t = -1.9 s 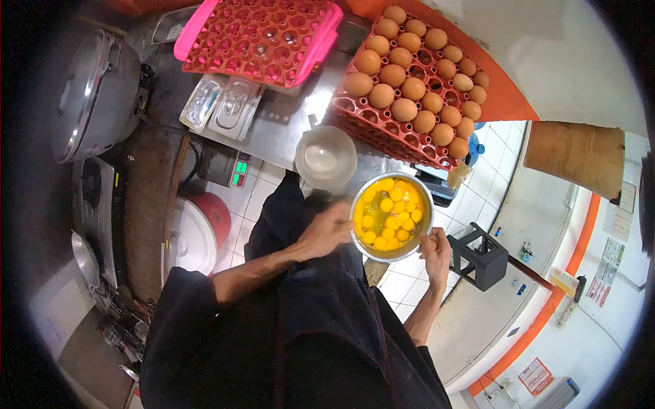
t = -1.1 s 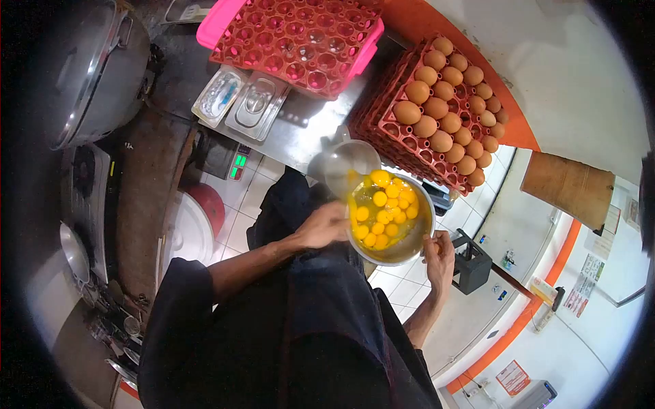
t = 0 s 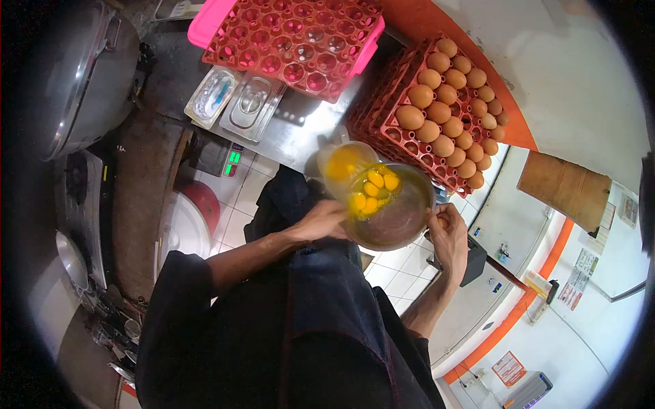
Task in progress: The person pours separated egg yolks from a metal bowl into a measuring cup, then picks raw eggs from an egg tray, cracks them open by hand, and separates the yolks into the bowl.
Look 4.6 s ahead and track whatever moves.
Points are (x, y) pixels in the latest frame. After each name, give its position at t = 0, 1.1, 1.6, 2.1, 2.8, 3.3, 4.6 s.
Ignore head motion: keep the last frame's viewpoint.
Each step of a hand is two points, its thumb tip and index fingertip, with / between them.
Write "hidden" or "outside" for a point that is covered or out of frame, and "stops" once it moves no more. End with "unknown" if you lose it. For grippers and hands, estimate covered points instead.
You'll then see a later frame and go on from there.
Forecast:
metal bowl: (388, 207) (387, 203) (403, 221) (389, 194) stops
brown egg: hidden hidden hidden hidden (400, 239) (412, 231) (427, 216)
brown egg: (410, 118) (410, 118) (410, 118) (410, 118) (411, 119) (414, 153) (410, 199)
left hand: (350, 212)/(353, 217) (348, 212)/(348, 215) (373, 221)/(370, 213) (409, 163)/(403, 149) (421, 139)/(427, 113) (430, 153)/(441, 147) (425, 211)/(423, 203)
right hand: (430, 210)/(432, 216) (425, 215)/(431, 223) (406, 240)/(408, 240) (399, 218)/(399, 216) (410, 235)/(406, 225) (425, 231)/(420, 218) (440, 217)/(430, 207)

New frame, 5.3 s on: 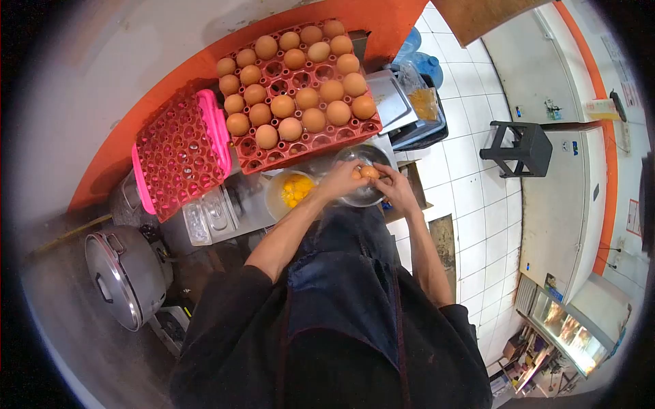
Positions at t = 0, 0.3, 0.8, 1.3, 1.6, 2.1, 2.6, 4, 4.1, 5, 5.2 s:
brown egg: (385, 181) (387, 184) (391, 190) (395, 195) (368, 183) (350, 178) (353, 173) (370, 180) (370, 179) (402, 197) (408, 200)
brown egg: (363, 106) (363, 106) (363, 106) (363, 106) (363, 106) (363, 107) (401, 150) (386, 185) (386, 185) (380, 186) (371, 182)
left hand: (369, 181)/(362, 165) (369, 180)/(363, 165) (361, 176)/(358, 160) (390, 207)/(393, 187) (380, 187)/(372, 182) (352, 165)/(356, 169) (348, 158)/(356, 163) (366, 187)/(368, 173) (366, 187)/(367, 173) (386, 197)/(387, 180) (381, 191)/(377, 176)
right hand: (373, 181)/(375, 168) (370, 180)/(373, 166) (379, 179)/(373, 167) (405, 189)/(401, 185) (436, 185)/(439, 182) (357, 119)/(363, 92) (397, 153)/(404, 141) (374, 190)/(373, 173) (374, 190)/(373, 172) (398, 190)/(395, 183) (418, 195)/(424, 185)

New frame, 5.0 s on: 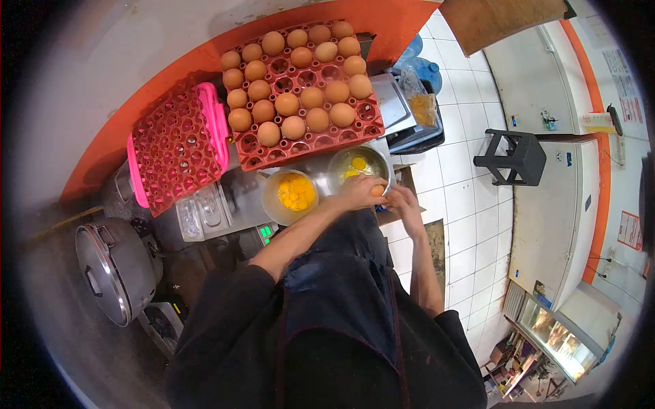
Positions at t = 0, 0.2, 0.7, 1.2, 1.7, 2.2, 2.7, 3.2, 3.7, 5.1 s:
brown egg: (377, 189) (369, 184) (353, 171) (354, 171) (354, 176) (357, 178) (360, 179) (365, 178) (364, 176) (406, 203)
brown egg: (342, 115) (342, 115) (341, 115) (398, 140) (376, 174) (369, 177) (374, 182) (379, 186) (379, 184) hidden
left hand: (383, 200)/(384, 183) (379, 194)/(375, 178) (366, 173)/(360, 170) (347, 156)/(357, 161) (351, 162)/(358, 165) (353, 162)/(359, 164) (360, 158)/(362, 158) (369, 164)/(366, 158) (366, 185)/(365, 166) (402, 210)/(408, 193)
right hand: (395, 193)/(392, 186) (414, 199)/(420, 190) (336, 130)/(341, 100) (398, 146)/(402, 130) (369, 181)/(376, 165) (369, 181)/(376, 166) (367, 188)/(368, 167) (367, 190)/(370, 176) (368, 184)/(375, 172) (414, 215)/(421, 201)

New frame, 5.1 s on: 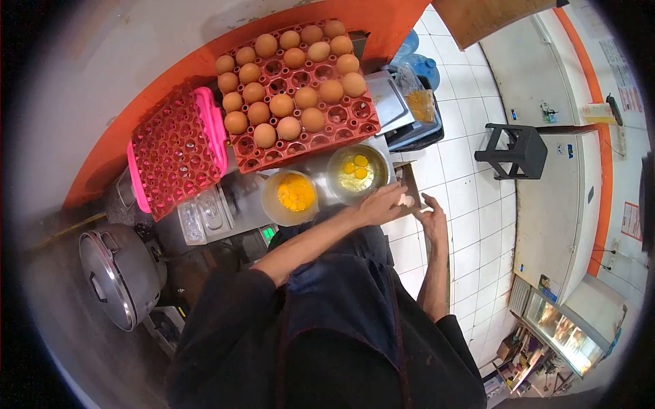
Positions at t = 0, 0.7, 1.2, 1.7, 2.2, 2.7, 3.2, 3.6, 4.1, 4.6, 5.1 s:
brown egg: hidden hidden (382, 186) (377, 174) (378, 170) (378, 181) (379, 185) (378, 192) (379, 198) (381, 195) (383, 192)
brown egg: (265, 135) (266, 134) (347, 183) (363, 173) (361, 170) (362, 176) (363, 180) (361, 181) (366, 188) (394, 191) hidden
left hand: (402, 207)/(408, 190) (272, 142)/(254, 126) (328, 175)/(355, 161) (361, 161)/(370, 158) (352, 156)/(366, 157) (360, 154)/(365, 156) (366, 181)/(364, 178) (359, 170)/(357, 179) (370, 179)/(363, 184) (392, 200)/(392, 186) (298, 137)/(279, 119)
right hand: (414, 212)/(421, 197) (387, 181)/(383, 188) (393, 173)/(382, 169) (376, 173)/(386, 158) (375, 171)/(384, 155) (367, 182)/(368, 166) (366, 185)/(367, 184) (371, 179)/(367, 185) (378, 178)/(370, 188) (427, 198)/(424, 203) (382, 183)/(382, 181)

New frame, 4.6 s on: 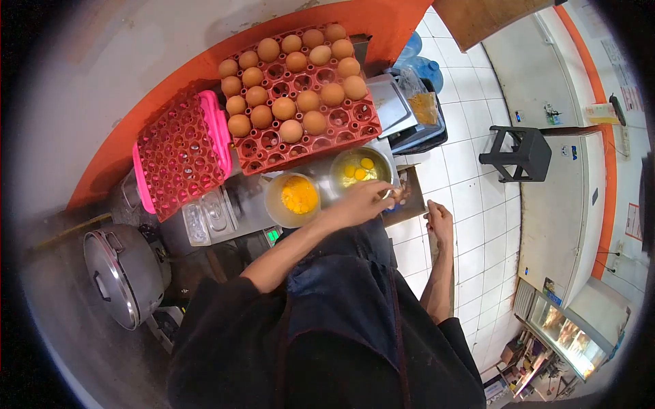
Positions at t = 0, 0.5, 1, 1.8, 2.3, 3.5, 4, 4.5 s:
brown egg: (383, 197) (385, 194) (387, 191) (382, 176) (382, 175) (377, 179) (381, 188) (385, 197)
brown egg: (291, 131) (292, 130) (309, 159) (363, 174) (358, 176) (362, 174) (364, 172) (408, 201)
left hand: (393, 202)/(393, 188) (299, 140)/(281, 121) (294, 162)/(303, 137) (355, 161)/(368, 161) (356, 161)/(366, 164) (364, 182)/(361, 167) (356, 179)/(356, 163) (396, 208)/(392, 190)
right hand: (430, 201)/(427, 205) (384, 185)/(385, 183) (388, 179)/(379, 175) (387, 173)/(397, 159) (387, 169)/(386, 160) (365, 183)/(369, 167) (372, 181)/(369, 164) (416, 196)/(421, 188)

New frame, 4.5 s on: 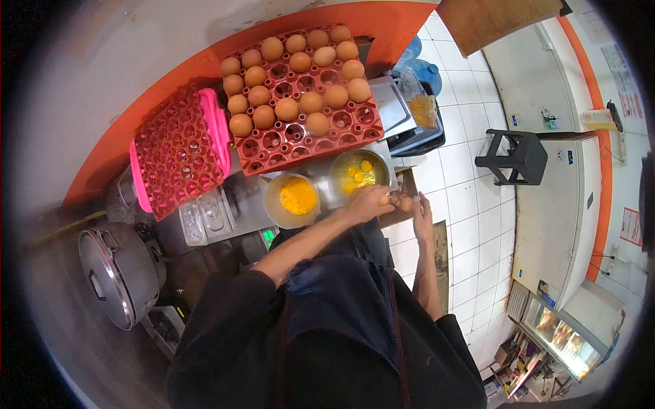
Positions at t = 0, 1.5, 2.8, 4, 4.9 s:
brown egg: (385, 199) (364, 177) (366, 182) (365, 177) hidden
brown egg: (358, 90) (378, 177) (378, 189) (376, 186) hidden
left hand: (395, 211)/(391, 192) (360, 162)/(371, 167) (372, 163)/(368, 160) (359, 181)/(364, 164) (372, 179)/(371, 166)
right hand: (415, 198)/(420, 191) (375, 180)/(385, 164) (368, 189)/(370, 174) (371, 189)/(373, 171) (410, 208)/(417, 197)

